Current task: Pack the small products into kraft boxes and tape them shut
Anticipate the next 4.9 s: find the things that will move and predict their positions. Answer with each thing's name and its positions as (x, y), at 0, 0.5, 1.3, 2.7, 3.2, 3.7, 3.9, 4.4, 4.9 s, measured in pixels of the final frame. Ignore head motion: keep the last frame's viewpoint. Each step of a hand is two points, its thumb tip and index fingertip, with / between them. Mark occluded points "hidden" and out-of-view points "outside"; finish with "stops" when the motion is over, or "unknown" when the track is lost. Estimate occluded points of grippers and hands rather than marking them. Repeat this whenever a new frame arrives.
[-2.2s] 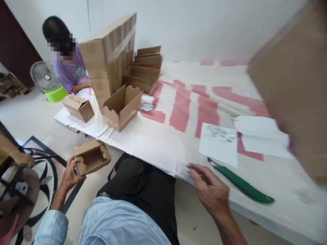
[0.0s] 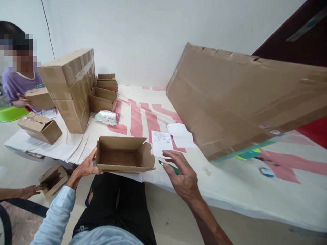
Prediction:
open-top kraft box: hidden (124, 154) (102, 115) (107, 95) (104, 105) stops
taped kraft box with torn seam: (40, 128) (40, 128) (40, 128) (40, 128) (40, 128) (78, 143) (78, 143) (106, 152) (119, 154)
green utility knife: (173, 169) (173, 169) hidden (184, 163) (186, 176) (197, 185) stops
right hand: (163, 163)/(161, 154) (146, 168)/(146, 153) (113, 114)/(114, 107) (182, 169)/(182, 166) (190, 181)/(188, 178) (192, 177)/(189, 169) (181, 170)/(180, 162) (145, 160)/(144, 152) (142, 159)/(142, 151)

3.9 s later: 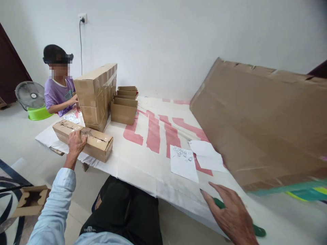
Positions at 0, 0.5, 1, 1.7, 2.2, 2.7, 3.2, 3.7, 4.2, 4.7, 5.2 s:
taped kraft box with torn seam: (96, 144) (123, 156) (137, 159) (149, 163) (150, 161) (152, 161) (152, 161) (154, 163) (154, 163) (154, 163) (143, 159)
left hand: (86, 136)/(83, 132) (108, 154)/(103, 142) (118, 166)/(117, 150) (134, 179)/(132, 147) (137, 177)/(134, 147) (145, 179)/(135, 146) (146, 180)/(137, 146) (147, 180)/(140, 147) (149, 180)/(140, 148) (148, 180)/(141, 148) (130, 172)/(126, 145)
right hand: (205, 191)/(204, 182) (163, 171)/(162, 163) (159, 169)/(159, 162) (177, 170)/(178, 166) (182, 165)/(182, 163) (136, 159)/(135, 160) (138, 159)/(136, 161) (140, 157)/(137, 158) (139, 159)/(137, 158) (141, 155)/(138, 159) (186, 139)/(187, 145)

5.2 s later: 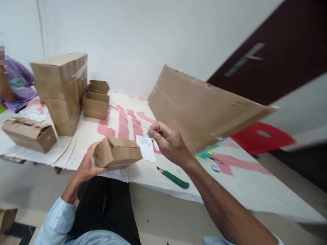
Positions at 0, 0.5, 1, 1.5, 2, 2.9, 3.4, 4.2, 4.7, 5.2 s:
taped kraft box with torn seam: (118, 153) (107, 152) (104, 153) (105, 154) (102, 154) (109, 153) (114, 157) (115, 159) stops
left hand: (107, 168)/(101, 143) (97, 161)/(89, 140) (94, 161)/(86, 142) (94, 162)/(87, 143) (93, 162)/(85, 142) (97, 164)/(89, 141) (98, 168)/(91, 152) (99, 168)/(96, 155) (101, 168)/(99, 147) (99, 168)/(98, 143)
right hand: (151, 132)/(152, 137) (167, 144)/(167, 146) (148, 137)/(147, 139) (144, 137)/(143, 139) (143, 136)/(140, 137) (154, 156)/(152, 153) (134, 163)/(133, 155) (132, 165)/(131, 162) (136, 168)/(133, 165) (136, 170)/(132, 170)

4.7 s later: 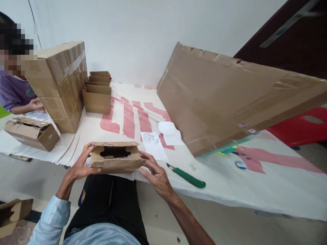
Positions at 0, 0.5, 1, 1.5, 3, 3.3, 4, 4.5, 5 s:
taped kraft box with torn seam: (117, 157) (115, 160) (114, 157) (110, 153) hidden (110, 152) (119, 156) stops
scrap of clear tape: hidden hidden hidden hidden (196, 155) (199, 155) (154, 186) (156, 190) (154, 192)
left hand: (101, 169)/(99, 146) (98, 169)/(97, 142) (98, 164)/(96, 141) (96, 153)/(94, 138) unknown
right hand: (138, 167)/(136, 164) (138, 171)/(134, 171) (138, 168)/(132, 163) (136, 164)/(130, 165) (194, 156)/(193, 156) (195, 152)/(197, 156) (159, 193)/(155, 192) (159, 191)/(155, 191) (159, 193)/(153, 195)

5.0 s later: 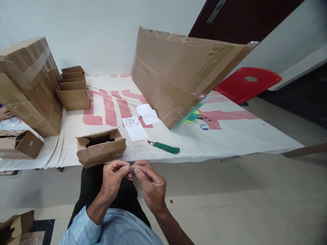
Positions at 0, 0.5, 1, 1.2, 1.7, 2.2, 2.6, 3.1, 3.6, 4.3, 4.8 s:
scrap of clear tape: (131, 168) (127, 168) (123, 164) (123, 165) (125, 164) (123, 167) (123, 165) (123, 166) (133, 172) (137, 172) (142, 172)
left hand: (131, 166)/(130, 168) (130, 170)/(130, 171) (127, 167)/(124, 169) (126, 166)/(128, 169) (122, 166)/(126, 169) (123, 168)/(123, 166) (126, 168)/(129, 166) (122, 168)/(119, 160) (130, 171)/(129, 171) (136, 172)/(137, 173) (142, 174)/(140, 175)
right hand: (134, 168)/(130, 171) (127, 167)/(124, 171) (127, 167)/(124, 172) (127, 168)/(121, 169) (129, 164)/(127, 166) (127, 165)/(125, 170) (125, 163)/(125, 168) (126, 166)/(124, 169) (137, 171)/(129, 172) (141, 172)/(131, 171) (146, 165)/(139, 171)

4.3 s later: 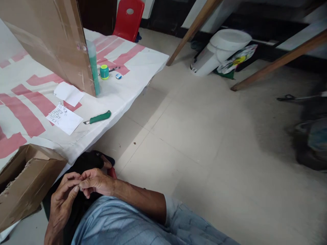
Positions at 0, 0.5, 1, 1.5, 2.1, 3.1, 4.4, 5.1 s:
taped kraft box with torn seam: (28, 185) (28, 185) (28, 185) (28, 185) (32, 197) (29, 200) (23, 208) (23, 208)
blue snack packet: hidden hidden hidden hidden (26, 206) (17, 206) outside outside
scrap of clear tape: (79, 185) (83, 182) (96, 106) (93, 112) hidden hidden hidden hidden
right hand: (78, 187)/(78, 185) (82, 171)/(86, 175) (96, 107)/(94, 107) (96, 120)/(96, 119) (52, 162)/(51, 162) (11, 192)/(25, 189) outside outside

